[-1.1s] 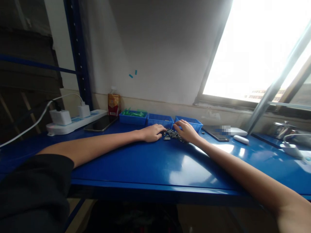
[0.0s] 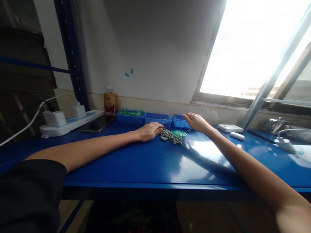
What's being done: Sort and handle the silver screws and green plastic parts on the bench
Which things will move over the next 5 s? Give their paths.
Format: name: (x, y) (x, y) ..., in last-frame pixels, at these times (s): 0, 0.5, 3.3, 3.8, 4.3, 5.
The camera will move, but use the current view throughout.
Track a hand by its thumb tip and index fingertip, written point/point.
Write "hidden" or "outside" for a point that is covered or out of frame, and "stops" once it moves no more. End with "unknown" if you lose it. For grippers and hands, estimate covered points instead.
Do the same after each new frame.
small green plastic bag: (178, 133) (178, 133) (178, 133) (178, 133) (168, 134) (154, 136)
pile of silver screws: (171, 137) (171, 137) (171, 137) (171, 137) (163, 139) (157, 140)
left hand: (162, 129)/(164, 128) (162, 129)/(163, 132) (156, 146)/(159, 142) (167, 133)/(169, 128) unknown
right hand: (183, 116)/(184, 121) (193, 121)/(196, 131) unknown

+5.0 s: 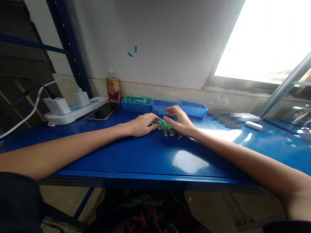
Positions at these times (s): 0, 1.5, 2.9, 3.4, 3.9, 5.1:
small green plastic bag: (165, 125) (167, 126) (164, 107) (159, 107) (165, 116) (163, 111)
left hand: (160, 125)/(160, 121) (155, 120)/(155, 114) (162, 116)/(157, 115) (156, 114)/(154, 112) (152, 118)/(160, 116) (160, 113)/(159, 110)
right hand: (166, 118)/(165, 112) (168, 124)/(163, 121) (172, 118)/(169, 117) (176, 117)/(171, 119) (168, 116)/(166, 122) (168, 124)/(161, 109)

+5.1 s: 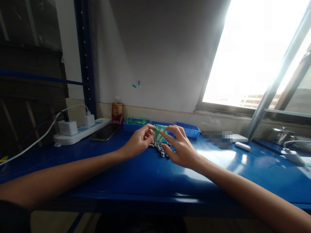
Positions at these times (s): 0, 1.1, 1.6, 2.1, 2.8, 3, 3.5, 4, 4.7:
small green plastic bag: (160, 134) (160, 136) (160, 133) (164, 136) (161, 141) (160, 132) (156, 139) (140, 121) hidden
left hand: (158, 136)/(157, 133) (159, 140)/(161, 144) (155, 139)/(160, 135) (155, 144)/(163, 138) (160, 134)/(157, 140) (158, 135)/(157, 133) (157, 131)/(157, 143) (141, 113)/(138, 113) (165, 146)/(163, 135)
right hand: (164, 145)/(158, 133) (167, 144)/(158, 134) (164, 140)/(161, 137) (161, 141)/(164, 139) (171, 145)/(163, 142) (164, 143)/(163, 140) (167, 146)/(157, 138) (170, 143)/(157, 138) (165, 137)/(159, 135)

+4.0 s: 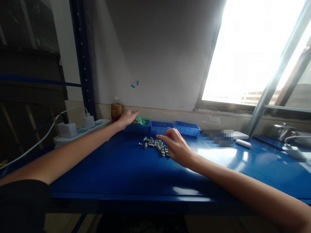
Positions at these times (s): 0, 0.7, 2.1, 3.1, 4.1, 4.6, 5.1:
pile of silver screws: (157, 146) (165, 149) (169, 151) stops
left hand: (140, 112)/(137, 113) (164, 145)/(163, 134) (164, 156)/(168, 146) (162, 148)/(160, 149) stops
right hand: (169, 142)/(156, 136) (164, 136)/(159, 134) (168, 154)/(165, 154) (164, 146)/(163, 144) stops

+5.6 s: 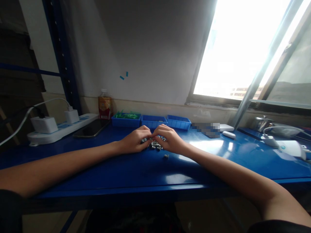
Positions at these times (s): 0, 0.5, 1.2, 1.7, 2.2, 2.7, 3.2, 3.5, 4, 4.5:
left hand: (153, 141)/(153, 142) (152, 141)/(154, 141) (151, 137)/(154, 134) (149, 135)/(151, 136) (149, 135)/(151, 135) (149, 134)/(151, 135) (149, 133)/(152, 133) (149, 133)/(151, 135) (150, 133)/(150, 138) (149, 133)/(151, 136)
right hand: (154, 138)/(152, 139) (155, 137)/(152, 138) (156, 136)/(156, 135) (153, 136)/(154, 137) (154, 134)/(154, 138) (153, 134)/(154, 139) (153, 131)/(155, 141) (152, 132)/(154, 141) (152, 134)/(157, 141) (152, 135)/(155, 142)

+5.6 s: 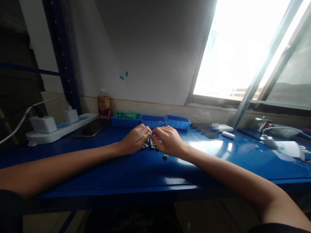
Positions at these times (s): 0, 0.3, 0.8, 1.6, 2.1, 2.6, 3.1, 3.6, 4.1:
silver screw: (151, 135) (169, 115) hidden hidden hidden hidden hidden hidden hidden
left hand: (150, 133)/(151, 137) (150, 134)/(150, 132) (147, 140)/(148, 138) (148, 141)/(149, 138) (148, 142)/(150, 138) (149, 142)/(150, 138) (149, 139)/(151, 135) (154, 138)/(155, 139) (152, 137)/(153, 141)
right hand: (153, 137)/(153, 137) (171, 117)/(171, 117) (187, 118)/(187, 118) (179, 122)/(181, 128) (165, 139)/(159, 139) (162, 136)/(159, 134) (159, 134)/(158, 134) (156, 138)/(155, 138) (154, 139)/(153, 139)

